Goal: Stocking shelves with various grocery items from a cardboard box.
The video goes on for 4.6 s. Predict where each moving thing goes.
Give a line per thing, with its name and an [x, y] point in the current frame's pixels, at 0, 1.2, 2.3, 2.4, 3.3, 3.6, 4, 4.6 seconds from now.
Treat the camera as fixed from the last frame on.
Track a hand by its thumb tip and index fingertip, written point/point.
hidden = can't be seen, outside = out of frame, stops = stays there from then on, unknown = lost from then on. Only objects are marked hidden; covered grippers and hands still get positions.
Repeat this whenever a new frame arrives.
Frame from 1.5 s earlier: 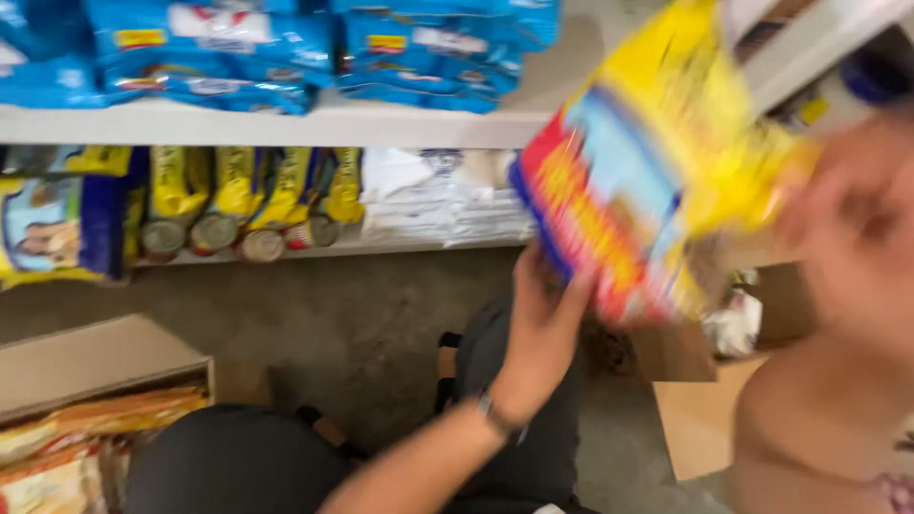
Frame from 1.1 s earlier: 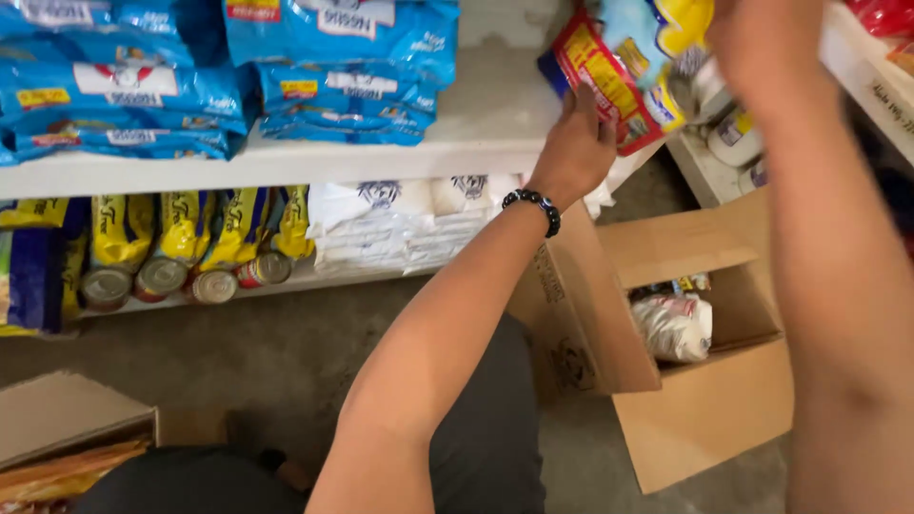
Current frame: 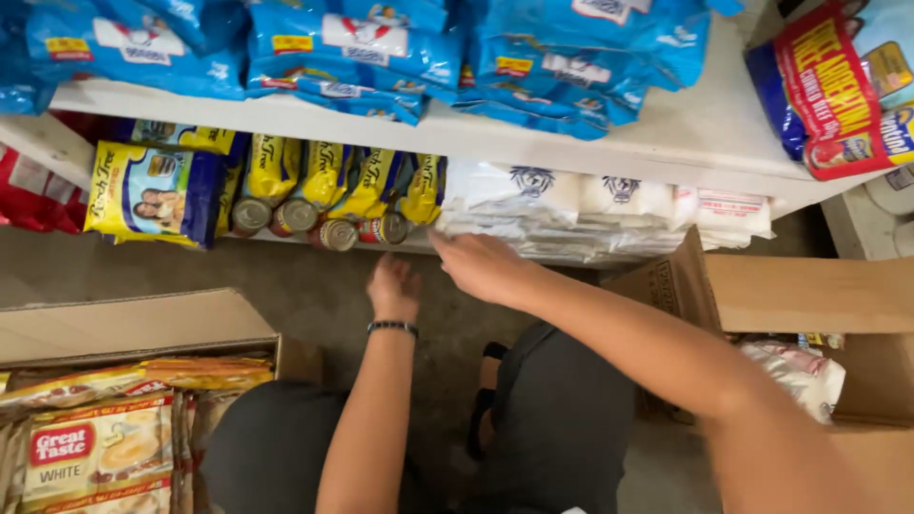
yellow Birch Tree pouch with attached can: [414, 197] [427, 284] [821, 17] [835, 17] [833, 54] [847, 81] stops
yellow Birch Tree pouch with attached can: [364, 190] [364, 190] [364, 190] [364, 190] [364, 190] [364, 190] [364, 190] [384, 197]
left hand: [387, 253]/[388, 252] [413, 370]/[437, 348] [777, 78]/[696, 59] [804, 76]/[737, 25] [818, 116]/[830, 67] [560, 269]/[561, 243] [327, 261]/[315, 260] [332, 242]/[335, 242]
right hand: [446, 263]/[438, 235] [445, 350]/[447, 344] [900, 57]/[899, 47] outside unknown

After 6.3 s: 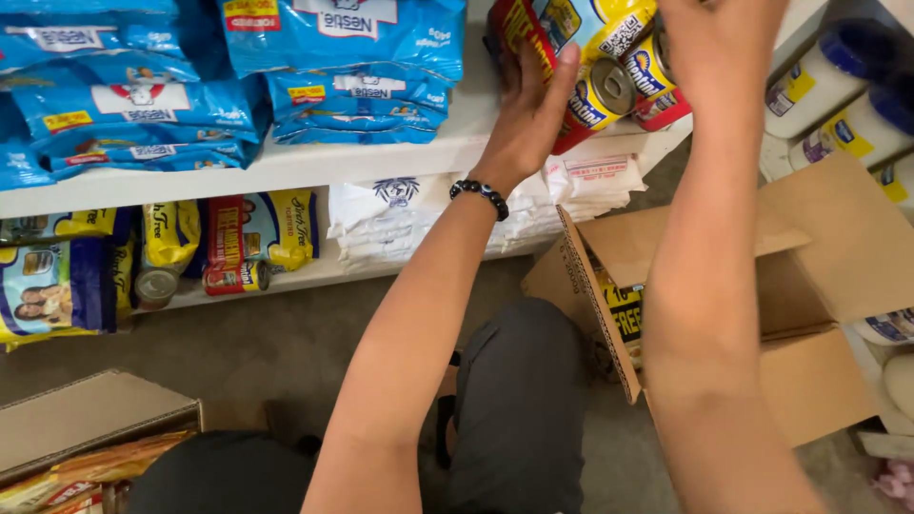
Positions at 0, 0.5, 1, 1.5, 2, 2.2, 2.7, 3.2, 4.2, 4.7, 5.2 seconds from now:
yellow Birch Tree pouch with attached can: [578, 43] [588, 87] stops
yellow Birch Tree pouch with attached can: [260, 236] [260, 236] [283, 243] [277, 257] [269, 329] [292, 326] [324, 288] [393, 288] [579, 57] [533, 48] [525, 92]
left hand: [572, 60]/[517, 35] [386, 289]/[370, 285] [247, 298]/[230, 291] [246, 294]/[230, 305] [182, 267]/[233, 267] [174, 284]/[241, 251] [273, 309]/[284, 277] [344, 321]/[338, 271] [558, 173]/[499, 76] [544, 128]/[498, 62] [495, 306]/[515, 262]

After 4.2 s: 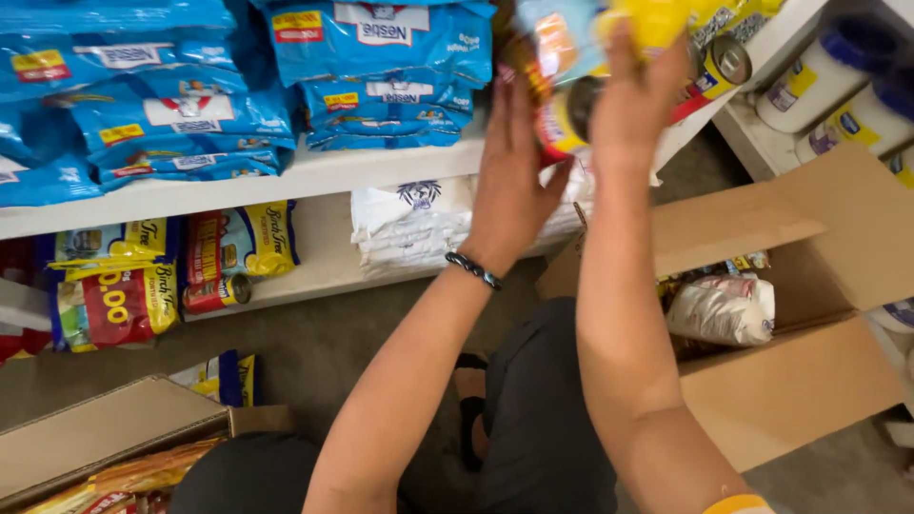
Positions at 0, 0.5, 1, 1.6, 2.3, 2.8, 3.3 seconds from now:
yellow Birch Tree pouch with attached can: [586, 50] [541, 45] [543, 87] stops
yellow Birch Tree pouch with attached can: [238, 250] [238, 250] [238, 250] [238, 250] [241, 252] [272, 300] [378, 357]
left hand: [570, 161]/[512, 72] [555, 121]/[509, 61] [516, 287]/[534, 243] [260, 312]/[233, 305] [278, 303]/[234, 294] [216, 254]/[269, 253] [368, 383]/[346, 338]

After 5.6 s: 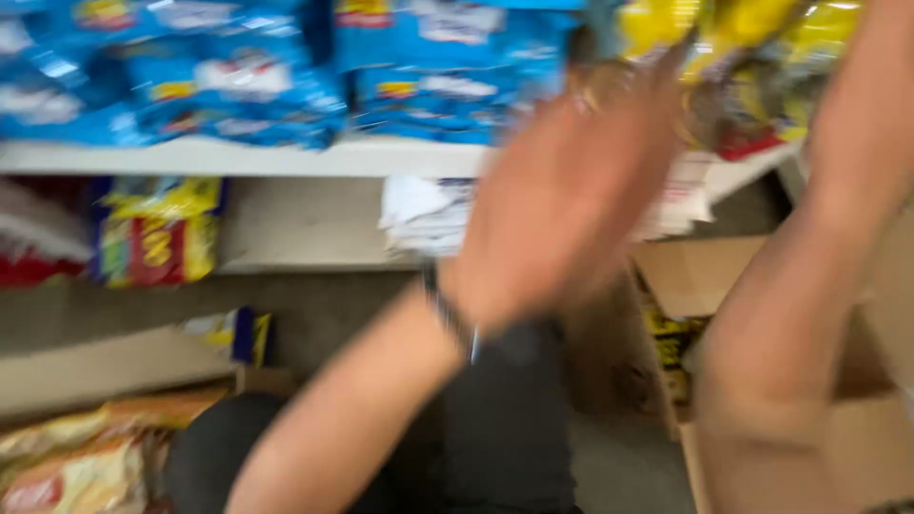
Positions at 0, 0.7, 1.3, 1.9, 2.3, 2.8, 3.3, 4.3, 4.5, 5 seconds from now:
pair of small yellow-blue Birch Tree packets: [231, 334] [231, 334] [253, 327] [289, 321] [351, 290] [337, 290] [271, 251] [290, 256] [290, 249] [322, 254]
left hand: [645, 191]/[661, 145] [259, 263]/[224, 265] [310, 276]/[305, 282] [310, 278]/[307, 282] [296, 212]/[321, 237] [291, 248]/[324, 240] [180, 248]/[253, 212] [230, 247]/[275, 229] [225, 242]/[280, 245] [265, 258]/[280, 237]
right hand: [860, 50]/[814, 47] [311, 263]/[308, 264] [277, 324]/[273, 310] [329, 305]/[328, 298] [366, 263]/[359, 247] [348, 205]/[343, 179] [324, 280]/[292, 237] [321, 341]/[280, 247] [307, 310]/[282, 217] [356, 226]/[352, 194]

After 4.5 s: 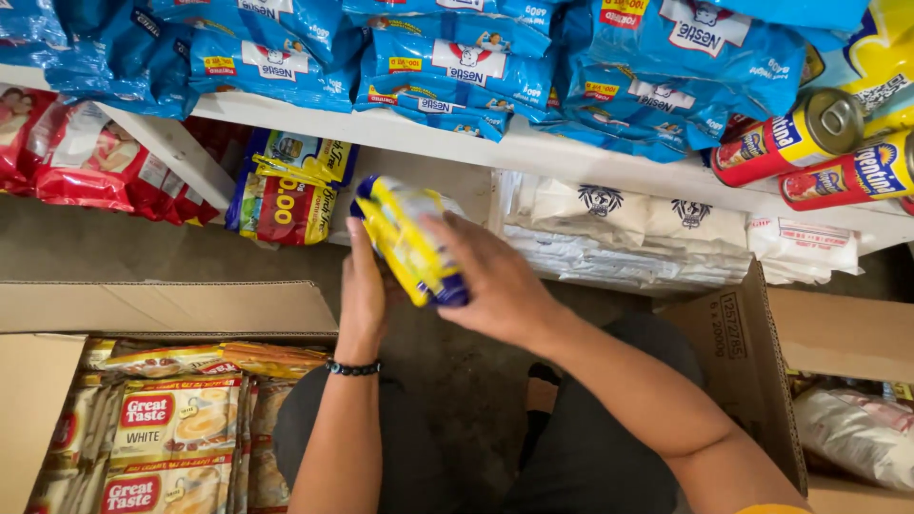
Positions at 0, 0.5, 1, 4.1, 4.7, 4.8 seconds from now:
pair of small yellow-blue Birch Tree packets: [410, 243] [442, 253] [471, 268] hidden hidden hidden
left hand: [358, 226]/[398, 236] [403, 249]/[413, 231] [418, 276]/[431, 261] [812, 109]/[859, 49] [360, 216]/[352, 215] [357, 219]/[350, 222]
right hand: [433, 305]/[437, 214] [495, 233]/[486, 200] [542, 303]/[540, 205] outside [397, 221]/[392, 210] [401, 229]/[396, 221]

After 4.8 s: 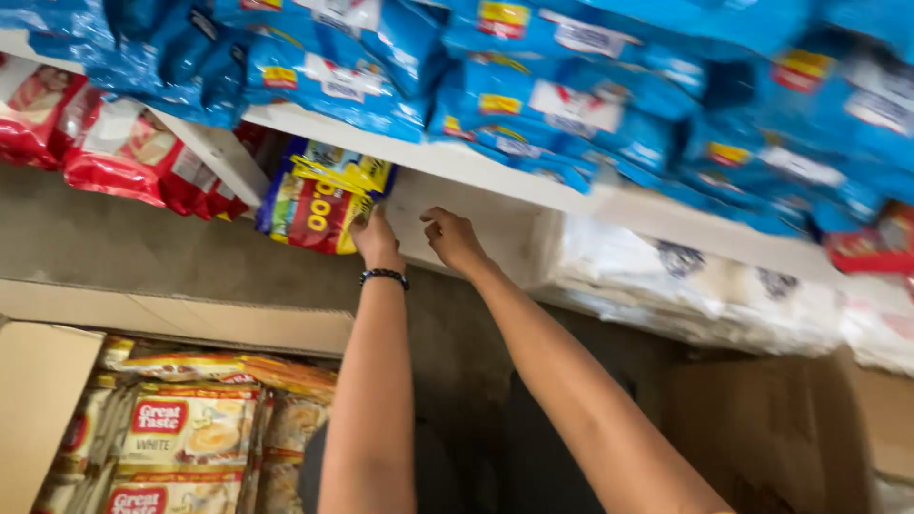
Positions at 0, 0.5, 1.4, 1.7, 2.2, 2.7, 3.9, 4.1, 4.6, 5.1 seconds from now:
stack of small yellow-blue Birch Tree packets: [343, 168] [344, 165] [396, 210] [413, 240] [424, 286] [661, 281] outside outside outside outside
left hand: [380, 211]/[371, 212] [378, 205]/[370, 205] [394, 213]/[399, 215] [402, 251]/[408, 243] [379, 269]/[410, 233] [560, 337]/[541, 278] unknown
right hand: [427, 229]/[422, 219] [394, 182]/[391, 185] [443, 205]/[431, 218] [468, 211]/[466, 202] [461, 350]/[463, 272] [680, 315]/[681, 254] unknown

